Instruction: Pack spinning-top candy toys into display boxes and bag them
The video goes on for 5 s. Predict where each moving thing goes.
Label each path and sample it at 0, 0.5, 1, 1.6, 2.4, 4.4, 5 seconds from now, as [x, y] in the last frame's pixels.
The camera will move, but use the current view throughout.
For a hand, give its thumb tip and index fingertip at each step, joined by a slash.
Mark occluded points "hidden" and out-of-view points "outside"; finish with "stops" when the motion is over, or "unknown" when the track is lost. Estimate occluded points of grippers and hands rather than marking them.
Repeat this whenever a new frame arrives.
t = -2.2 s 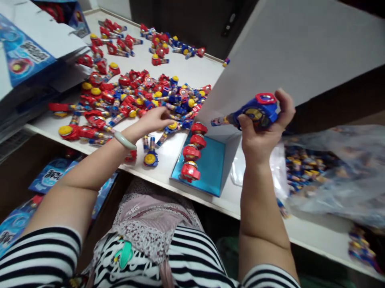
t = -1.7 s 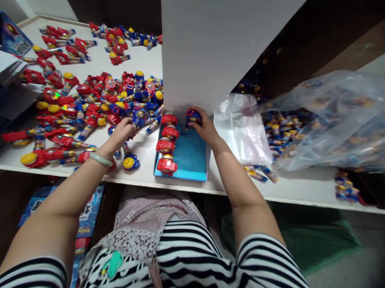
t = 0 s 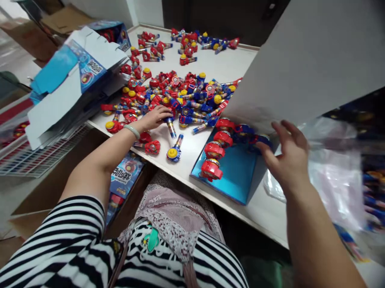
blue spinning-top candy toy: [168, 117] [287, 142] [249, 152] [239, 150] stops
blue spinning-top candy toy: [174, 152] [174, 152] [166, 137] [176, 123] [265, 162] stops
blue spinning-top candy toy: hidden hidden hidden hidden [188, 116] [229, 167] [235, 167]
left hand: [166, 120]/[173, 118] [178, 151]/[182, 137] [168, 144]/[169, 131] [174, 120]/[180, 109] [193, 129]/[193, 127] unknown
right hand: [252, 142]/[261, 123] [249, 144]/[270, 118] [239, 158]/[245, 143] [236, 154]/[241, 139] [258, 166]/[265, 152] [232, 174]/[237, 159] [248, 196]/[271, 170]

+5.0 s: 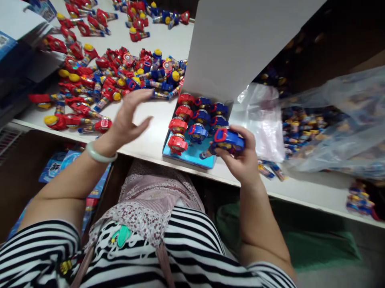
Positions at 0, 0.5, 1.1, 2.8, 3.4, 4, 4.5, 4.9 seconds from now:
blue spinning-top candy toy: [227, 142] [198, 149] hidden [198, 153] stops
red spinning-top candy toy: hidden [100, 124] [165, 123] [219, 145] stops
red spinning-top candy toy: [101, 126] [101, 126] [101, 126] [154, 102] [230, 159] [217, 161] stops
blue display box with lid: [196, 134] [196, 134] [196, 134] [196, 134] [196, 134] [196, 134] [204, 126] [206, 129]
left hand: [155, 122]/[154, 104] [110, 131]/[106, 123] [153, 133]/[150, 117] [157, 119]/[157, 112] [192, 152]/[202, 144] [190, 133]/[196, 118] [203, 34]/[205, 63] [190, 111]/[191, 93]
right hand: [207, 150]/[221, 123] [193, 155]/[199, 139] [157, 135]/[172, 96] [278, 163]/[274, 157] [228, 167]/[240, 152] [248, 153]/[252, 134] unknown

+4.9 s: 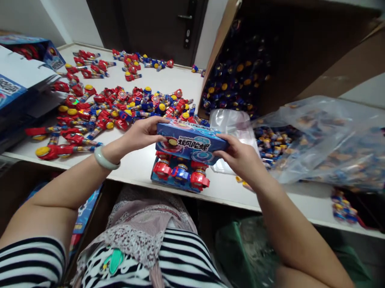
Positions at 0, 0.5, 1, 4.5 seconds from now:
blue display box with lid: [188, 150] [185, 153] [186, 150] [162, 159]
left hand: [168, 138]/[170, 123] [160, 149]/[167, 136] [160, 150]/[165, 140] [123, 134]/[131, 127]
right hand: [215, 150]/[214, 134] [211, 165]/[208, 146] [213, 165]/[210, 148] [231, 128]/[224, 129]

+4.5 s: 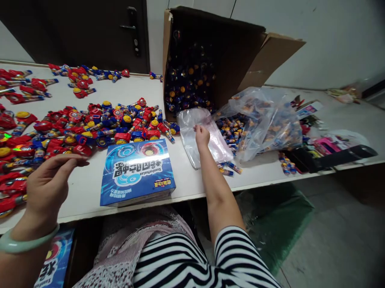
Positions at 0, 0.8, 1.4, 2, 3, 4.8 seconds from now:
clear plastic bag: [202, 136] [178, 136] [133, 125] [139, 145] [131, 110] [131, 120]
left hand: [81, 164]/[89, 153] [171, 127]/[192, 104] [78, 151]/[80, 151] [88, 139]/[96, 140] [76, 98]/[63, 97] [108, 146]/[111, 145]
right hand: [196, 125]/[192, 127] [123, 165]/[117, 168] [154, 158]/[152, 159] [123, 167]/[123, 155] [160, 105]/[164, 108] unknown

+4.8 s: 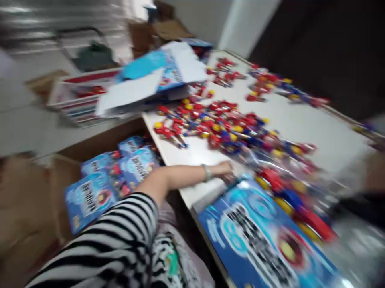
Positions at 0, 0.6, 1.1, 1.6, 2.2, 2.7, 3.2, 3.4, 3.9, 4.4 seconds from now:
clear plastic bag: [289, 176] [283, 182] [295, 182] [294, 194] [290, 211] [269, 215] [246, 234] [238, 231] [238, 232] [247, 249]
left hand: [242, 174]/[240, 172] [250, 167]/[248, 168] [264, 171]/[259, 169] [247, 176]/[247, 174] [224, 192]/[227, 194] [206, 203]/[216, 213] [178, 211]/[185, 223] [184, 214]/[192, 201] [195, 201]/[192, 204] [189, 201]/[189, 204]

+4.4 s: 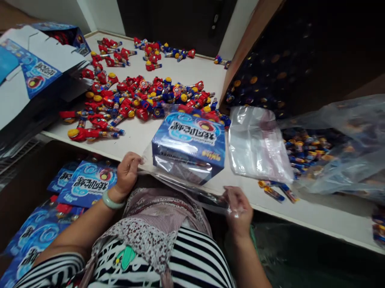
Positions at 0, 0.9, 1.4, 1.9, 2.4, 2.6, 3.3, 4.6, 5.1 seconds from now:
blue display box with lid: [190, 146] [190, 146] [190, 146] [190, 146] [190, 146] [190, 146] [190, 146] [201, 148] [145, 151]
clear plastic bag: [189, 156] [190, 165] [181, 168] [185, 174] [187, 175] [187, 175] [187, 170] [203, 147] [152, 146]
left hand: [137, 161]/[142, 164] [126, 178]/[130, 177] [126, 185]/[126, 185] [123, 182]/[124, 179] [100, 202]/[112, 198] [125, 190]/[143, 195] [132, 194]/[141, 174] [162, 149]/[164, 146] unknown
right hand: [227, 189]/[222, 189] [222, 187]/[224, 178] [147, 184]/[148, 184] unknown

